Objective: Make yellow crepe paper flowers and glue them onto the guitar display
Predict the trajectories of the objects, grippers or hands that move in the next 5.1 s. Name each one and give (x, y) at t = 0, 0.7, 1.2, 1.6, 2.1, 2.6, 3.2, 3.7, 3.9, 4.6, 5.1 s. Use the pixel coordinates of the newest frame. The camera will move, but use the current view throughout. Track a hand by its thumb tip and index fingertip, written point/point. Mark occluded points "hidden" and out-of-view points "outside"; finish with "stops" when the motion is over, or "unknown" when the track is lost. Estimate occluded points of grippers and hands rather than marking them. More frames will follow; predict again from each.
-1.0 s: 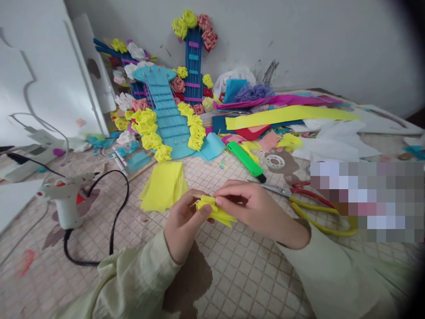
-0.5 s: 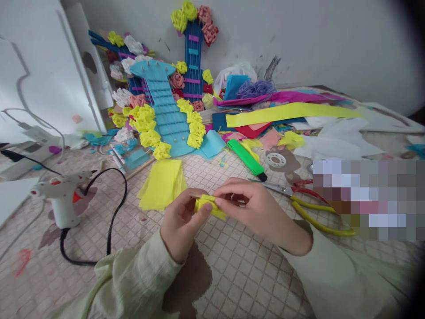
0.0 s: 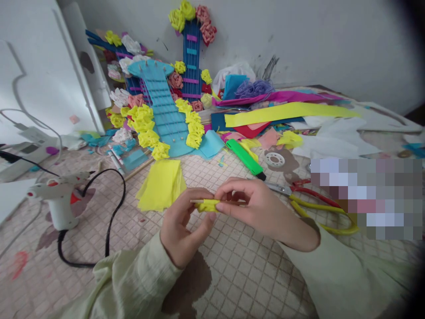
yellow crepe paper flower: (208, 206) (210, 206) (208, 201) (198, 188) (215, 208) (211, 205) (213, 206) (209, 206) (213, 208) (211, 217) (210, 216)
thin wooden stick: (207, 201) (209, 202) (208, 196) (220, 183) (225, 205) (225, 202) (225, 204) (229, 207) (229, 203) (234, 216) (237, 226)
left hand: (213, 215)/(216, 201) (213, 213)/(217, 200) (212, 209)/(211, 195) (195, 193)/(190, 185) (218, 221)/(215, 195) (210, 214)/(206, 198) (213, 213)/(211, 199) (216, 217)/(214, 198) (218, 220)/(213, 201) (213, 227)/(212, 212) (210, 227)/(211, 210)
right hand: (218, 206)/(215, 203) (218, 205)/(215, 204) (215, 201)/(213, 196) (220, 191)/(221, 183) (214, 211)/(212, 203) (217, 207)/(213, 201) (225, 200)/(223, 198) (223, 210)/(210, 208) (223, 210)/(217, 213) (220, 219)/(211, 214) (219, 218)/(204, 211)

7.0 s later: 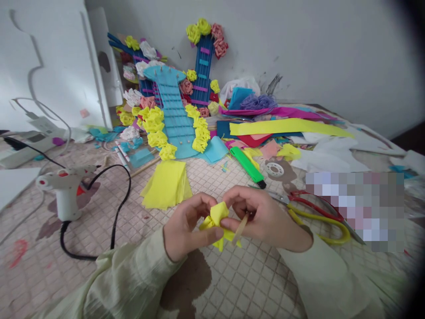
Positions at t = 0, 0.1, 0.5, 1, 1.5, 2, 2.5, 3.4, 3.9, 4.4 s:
yellow crepe paper flower: (218, 220) (217, 219) (216, 218) (213, 212) (214, 207) (212, 210) (213, 212) stops
thin wooden stick: (240, 229) (239, 229) (236, 227) (231, 224) (224, 194) (208, 201) (208, 200) (208, 202) (219, 205) (216, 204)
left hand: (226, 234)/(216, 215) (226, 229)/(217, 212) (222, 224)/(217, 208) (215, 213)/(211, 211) (210, 206)/(209, 203) (209, 205)/(209, 202) (210, 203)/(212, 203) (212, 205)/(214, 205) (216, 212)/(218, 204) (210, 207)/(214, 205)
right hand: (223, 227)/(223, 212) (223, 225)/(220, 207) (221, 221)/(216, 203) (220, 212)/(213, 196) (226, 204)/(217, 190) (221, 201)/(218, 202) (225, 203)/(212, 199) (223, 205)/(212, 200) (219, 206)/(217, 195) (218, 207)/(215, 196)

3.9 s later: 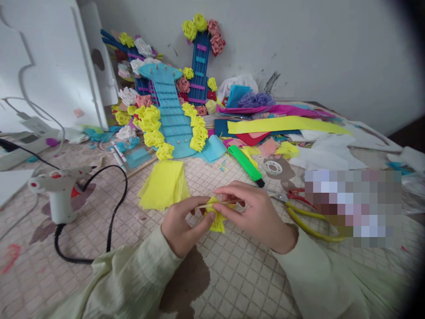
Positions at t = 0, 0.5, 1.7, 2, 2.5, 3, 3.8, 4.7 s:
yellow crepe paper flower: (215, 214) (212, 214) (210, 205) (208, 206) (206, 205) (208, 205) (208, 211) (210, 208)
white hot glue gun: (60, 191) (60, 191) (60, 191) (60, 191) (60, 191) (60, 191) (44, 190) (173, 289)
left hand: (214, 212)/(216, 204) (208, 208)/(212, 205) (210, 214)/(214, 200) (210, 210)/(211, 197) (209, 208)/(207, 194) (193, 201)/(190, 187) (69, 198)/(54, 213) (173, 291)/(168, 292)
right hand: (217, 206)/(215, 195) (216, 207)/(213, 196) (215, 213)/(217, 204) (216, 206)/(214, 202) (216, 208)/(211, 209) (220, 204)/(213, 207) (221, 202)/(216, 211) (220, 205)/(215, 213)

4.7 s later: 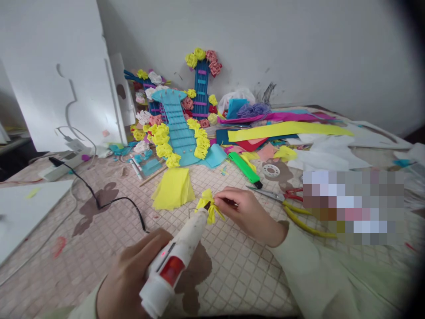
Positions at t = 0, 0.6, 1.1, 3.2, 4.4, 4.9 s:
white hot glue gun: (178, 257) (188, 253) (188, 253) (94, 195) stops

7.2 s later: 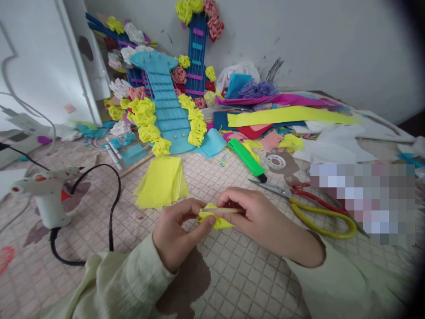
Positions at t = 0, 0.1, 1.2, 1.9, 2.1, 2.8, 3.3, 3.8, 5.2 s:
yellow crepe paper flower: (215, 217) (215, 217) (212, 227) (214, 220) (214, 220) (214, 227) (215, 223) (214, 216) (214, 216)
thin wooden stick: (221, 210) (221, 210) (207, 205) (208, 203) (208, 205) (210, 211) (214, 206) (220, 204) (217, 205)
left hand: (214, 220)/(212, 219) (215, 219)/(215, 215) (209, 211)/(218, 208) (207, 211)/(216, 204) (208, 212)/(216, 203) (209, 217)/(217, 212) (210, 220)/(217, 206) (210, 220)/(218, 210) (207, 207)/(209, 208)
right hand: (219, 213)/(222, 217) (219, 213)/(220, 216) (221, 207)/(205, 205) (221, 208)/(206, 204) (222, 209)/(206, 206) (215, 214)/(205, 209) (215, 208)/(207, 203) (218, 207)/(217, 208) (218, 206)/(208, 209)

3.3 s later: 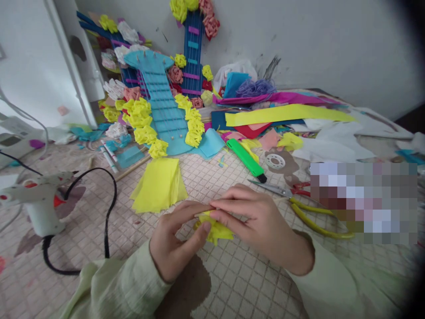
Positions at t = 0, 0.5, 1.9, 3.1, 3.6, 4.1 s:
yellow crepe paper flower: (214, 228) (213, 220) (212, 220) (211, 214) (211, 217) (213, 214)
white hot glue gun: (40, 199) (40, 199) (40, 199) (40, 199) (27, 197) (141, 281)
left hand: (209, 225)/(216, 210) (209, 224)/(217, 213) (205, 211)/(208, 212) unknown
right hand: (214, 212)/(206, 207) (217, 210)/(216, 212) (217, 210)/(207, 212) (219, 204)/(214, 210) (219, 206)/(212, 211) (221, 204)/(213, 208)

